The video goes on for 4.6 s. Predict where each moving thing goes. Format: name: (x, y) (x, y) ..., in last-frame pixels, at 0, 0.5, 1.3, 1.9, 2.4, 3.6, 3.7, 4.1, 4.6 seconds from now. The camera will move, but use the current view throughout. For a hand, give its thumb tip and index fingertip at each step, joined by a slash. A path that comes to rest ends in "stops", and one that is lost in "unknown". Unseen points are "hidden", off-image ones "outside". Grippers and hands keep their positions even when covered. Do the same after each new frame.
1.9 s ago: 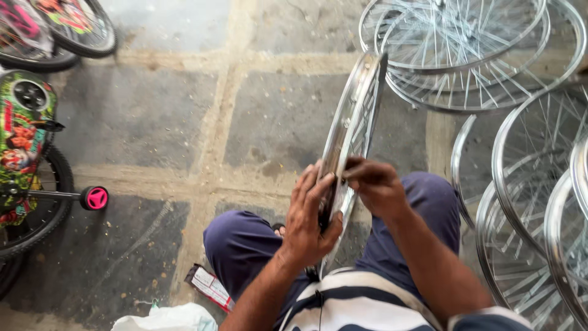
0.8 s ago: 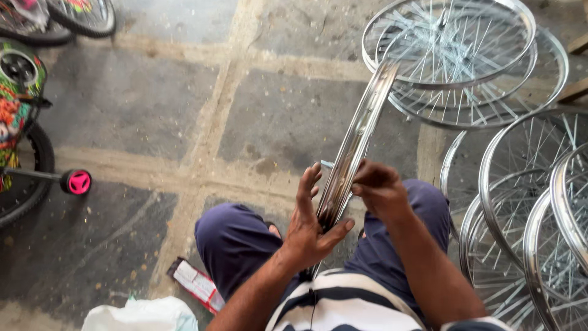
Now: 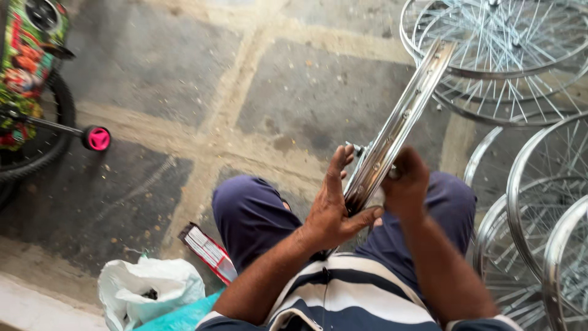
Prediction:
chrome spoked bicycle wheel: (390, 143) (392, 147) (396, 143) (397, 152) (403, 143) (392, 140) stops
left hand: (380, 216)/(338, 148) (381, 217)/(341, 152) (381, 219)/(346, 152) (406, 189)/(387, 115) (380, 213)/(356, 153) (382, 224)/(346, 156) stops
right hand: (375, 170)/(380, 151) (373, 182)/(369, 162) (378, 183)/(374, 161) (393, 168)/(388, 157) (392, 175)/(388, 168) (367, 180)/(369, 158) (368, 187)/(362, 168) (371, 184)/(381, 162) (367, 181)/(362, 164)

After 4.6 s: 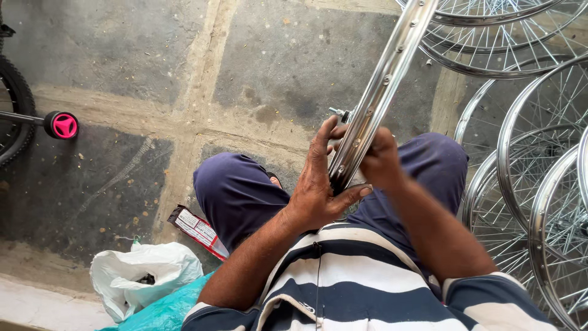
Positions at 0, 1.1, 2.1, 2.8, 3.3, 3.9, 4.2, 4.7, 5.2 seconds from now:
chrome spoked bicycle wheel: (376, 103) (371, 103) (374, 115) (381, 106) (380, 112) (381, 112) (379, 110) (368, 108) (371, 122)
small metal spoke wrench: hidden hidden (375, 139) hidden hidden hidden hidden (374, 148) (391, 132)
left hand: (369, 195)/(326, 123) (361, 181)/(329, 114) (366, 184)/(328, 116) (369, 188)/(328, 125) (374, 193)/(333, 128) (373, 194)/(332, 128) (371, 193)/(331, 129) (364, 189)/(322, 124) (364, 176)/(341, 98)
right hand: (354, 150)/(348, 133) (382, 134)/(374, 126) (357, 142)/(360, 121) (372, 157)/(364, 133) (372, 145)/(375, 117) (359, 144)/(379, 135) (373, 151)/(371, 126) (361, 148)/(368, 129) (382, 137)/(386, 123)

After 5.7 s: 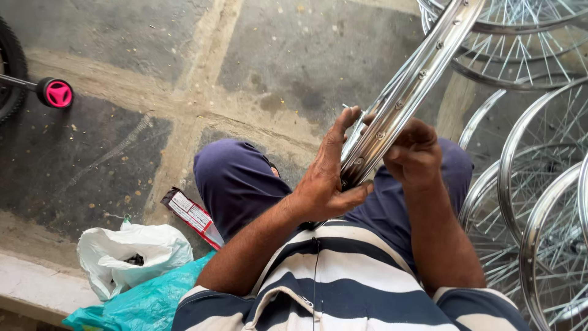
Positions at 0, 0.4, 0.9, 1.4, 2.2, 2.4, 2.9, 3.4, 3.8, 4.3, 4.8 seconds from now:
chrome spoked bicycle wheel: (397, 106) (399, 109) (387, 113) (395, 113) (397, 110) (394, 114) (391, 114) (393, 112) (400, 107) (424, 99) (420, 96)
small metal spoke wrench: (400, 132) (398, 137) (395, 143) (398, 148) (402, 146) (401, 148) (400, 148) (399, 149) (404, 135) (410, 119) hidden
left hand: (364, 187)/(342, 111) (365, 189)/(337, 111) (362, 133)/(381, 128) (361, 139)/(383, 131) (360, 142)/(381, 130) (367, 134)/(384, 126) (367, 135)/(385, 136) (360, 136)/(378, 132) (393, 122)/(387, 66) (380, 152)/(393, 102) (382, 170)/(359, 104)
right hand: (391, 149)/(391, 130) (363, 137)/(371, 124) (372, 146)/(390, 124) (369, 149)/(379, 125) (371, 142)/(386, 119) (373, 153)/(377, 128) (372, 153)/(376, 128) (370, 161)/(367, 131) (384, 144)/(374, 131) (392, 128)/(397, 116) (376, 130)/(386, 109)

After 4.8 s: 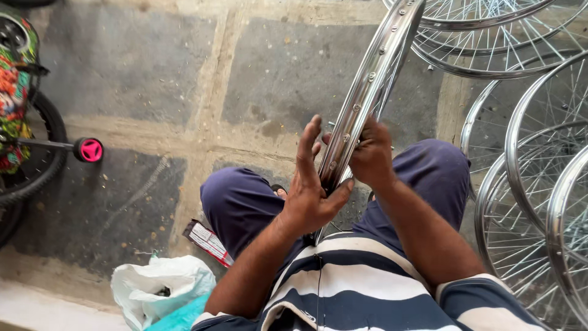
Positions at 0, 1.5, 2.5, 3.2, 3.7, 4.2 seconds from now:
chrome spoked bicycle wheel: (366, 112) (349, 114) (351, 120) (350, 119) (348, 121) (347, 123)
left hand: (347, 184)/(308, 127) (343, 197)/(300, 131) (348, 200)/(306, 132) (347, 198)/(305, 134) (344, 200)/(301, 137) (353, 145)/(333, 76)
right hand: (342, 146)/(347, 126) (344, 160)/(335, 142) (343, 149)/(350, 136) (339, 140)/(345, 123) (334, 164)/(324, 150) (354, 153)/(345, 139)

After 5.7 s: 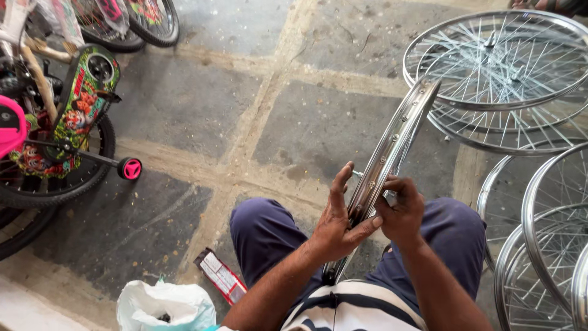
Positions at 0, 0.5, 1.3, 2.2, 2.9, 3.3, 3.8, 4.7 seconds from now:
left hand: (379, 224)/(343, 168) (377, 229)/(345, 175) (379, 232)/(347, 174) (377, 233)/(347, 177) (374, 231)/(345, 173) (385, 201)/(377, 139) (367, 226)/(354, 170) (351, 229)/(342, 172)
right hand: (379, 192)/(388, 182) (376, 200)/(374, 180) (381, 209)/(382, 184) (384, 207)/(381, 182) (380, 196)/(394, 188) (388, 195)/(392, 179) (396, 182)/(393, 178) (380, 202)/(375, 180)

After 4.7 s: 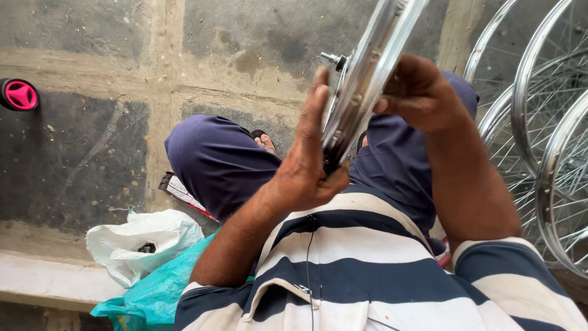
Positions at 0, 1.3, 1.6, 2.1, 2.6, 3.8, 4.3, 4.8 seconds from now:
chrome spoked bicycle wheel: (367, 74) (373, 67) (383, 64) (375, 69) (373, 69) (383, 77) (372, 82) (392, 81)
left hand: (333, 162)/(316, 94) (349, 166)/(312, 88) (350, 168)/(318, 88) (347, 162)/(313, 87) (348, 167)/(315, 93) (377, 121)/(364, 85) (354, 87)/(374, 83) (373, 100)/(387, 88)
right hand: (372, 123)/(364, 91) (359, 127)/(349, 100) (354, 100)/(378, 91) (360, 116)/(360, 83) (345, 107)/(344, 83) (373, 89)/(371, 71) (392, 99)/(397, 78) (386, 104)/(392, 85)

